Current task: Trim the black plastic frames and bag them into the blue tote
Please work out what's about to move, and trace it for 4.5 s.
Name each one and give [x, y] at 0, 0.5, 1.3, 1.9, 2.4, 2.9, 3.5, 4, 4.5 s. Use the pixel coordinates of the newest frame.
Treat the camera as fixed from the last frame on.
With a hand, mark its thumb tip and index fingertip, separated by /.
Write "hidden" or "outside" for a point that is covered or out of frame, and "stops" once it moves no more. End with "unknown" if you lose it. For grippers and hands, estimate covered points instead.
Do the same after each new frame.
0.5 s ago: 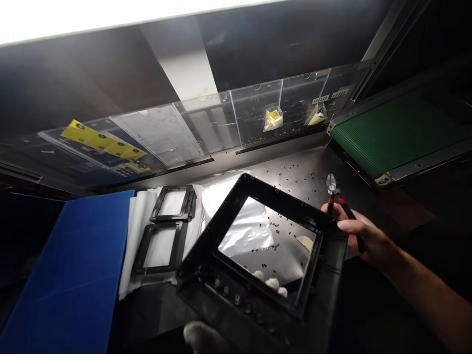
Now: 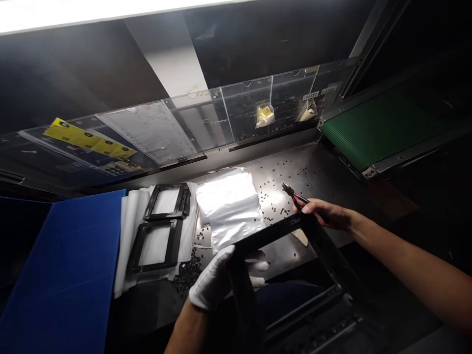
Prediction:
black plastic frame: [295, 290] [277, 254] [255, 250] [239, 249] stops
red and black cutting pliers: [301, 202] [298, 224] [251, 275] [243, 275] [243, 275] [240, 275] stops
left hand: [230, 247]/[254, 247] [231, 270]/[235, 269] [229, 298]/[234, 276] [230, 294]/[228, 270] [233, 290]/[230, 268] [232, 291]/[228, 269] [234, 291]/[227, 271] [228, 303]/[228, 286] [228, 294]/[226, 274]
right hand: [301, 212]/[295, 213] [305, 234]/[297, 214] [258, 289]/[250, 261] [248, 290]/[245, 261] [248, 285]/[256, 265] [249, 291]/[253, 269] [252, 286]/[256, 274] [254, 280]/[256, 274] [253, 288]/[258, 283]

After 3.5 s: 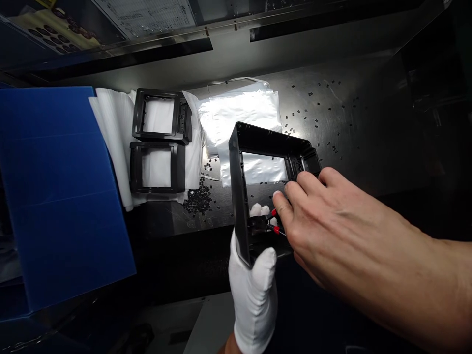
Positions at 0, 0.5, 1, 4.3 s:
red and black cutting pliers: [273, 222] [272, 223] [272, 225] [356, 173]
left hand: [268, 241]/[253, 212] [254, 249]/[252, 228] [260, 244]/[250, 215] unknown
right hand: [295, 238]/[302, 225] [298, 230]/[302, 224] [295, 240]/[306, 237] [345, 174]/[353, 175]

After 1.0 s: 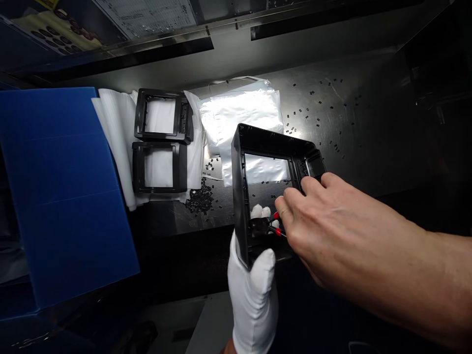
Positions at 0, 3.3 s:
red and black cutting pliers: [274, 225] [358, 172]
right hand: [297, 240]/[309, 237] [347, 174]/[356, 174]

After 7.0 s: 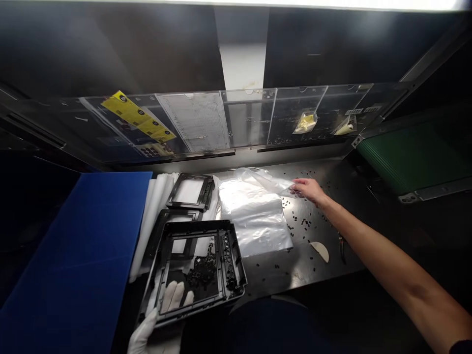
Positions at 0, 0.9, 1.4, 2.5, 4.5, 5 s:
black plastic frame: [195, 270] [253, 210] [256, 210] [261, 209] stops
clear plastic bag: [265, 189] [321, 210] [315, 244] [276, 248] [256, 243] [221, 248]
left hand: [149, 304]/[163, 286] [241, 224]/[244, 220] [244, 223]/[246, 224] [290, 253]/[286, 262] unknown
right hand: [293, 178]/[292, 179] [349, 201]/[349, 203] [331, 227]/[337, 231] [300, 240]/[302, 229] [274, 229]/[273, 231] [248, 275]/[248, 254]

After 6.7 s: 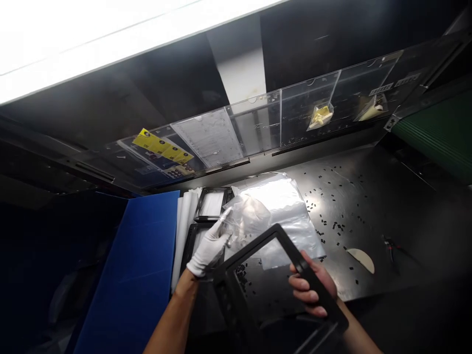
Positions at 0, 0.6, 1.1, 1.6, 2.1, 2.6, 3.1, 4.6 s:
black plastic frame: [277, 295] [249, 311] [275, 271] [275, 264] [258, 288] [263, 310] [278, 318] [313, 309]
clear plastic bag: [247, 224] [250, 246] [239, 217] [235, 236] [242, 245] [249, 245] [273, 250] [304, 271]
left hand: [231, 230]/[229, 210] [236, 244]/[254, 225] [220, 237]/[221, 223] [236, 253]/[236, 254] [245, 273]/[237, 268] [244, 290]/[238, 281] [260, 293]/[250, 278] [272, 285]/[279, 301]
right hand: [301, 252]/[292, 273] [272, 256]/[263, 282] [297, 239]/[290, 242] [294, 245]/[285, 245] [292, 265]/[269, 283] [276, 247]/[273, 243] [296, 247]/[293, 248] [354, 298]/[349, 303]

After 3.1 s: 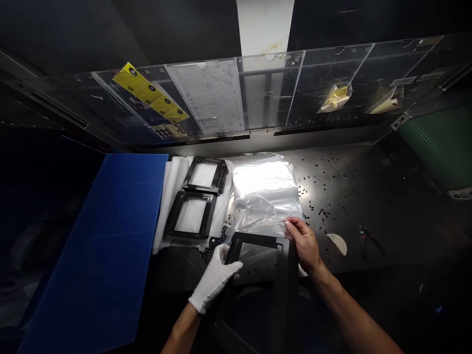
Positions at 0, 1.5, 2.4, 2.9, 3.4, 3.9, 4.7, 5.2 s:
black plastic frame: [258, 283] [293, 278] [307, 280] [314, 258] [320, 250] [329, 240] [329, 236] [308, 237]
clear plastic bag: [262, 224] [290, 245] [303, 266] [313, 259] [316, 253] [329, 242] [328, 238] [308, 237]
left hand: [243, 261]/[234, 248] [256, 255]/[260, 270] [251, 274]/[251, 285] [261, 262]/[267, 259] [254, 248]/[261, 240] [308, 246]/[293, 220] [271, 242]/[277, 238] [259, 219]/[271, 219]
right hand: [286, 223]/[282, 224] [334, 271]/[328, 274] [343, 256]/[336, 253] [359, 242]/[349, 240] [368, 239]/[358, 232] [374, 229]/[364, 224] [397, 217]/[386, 215] [339, 271]/[324, 209]

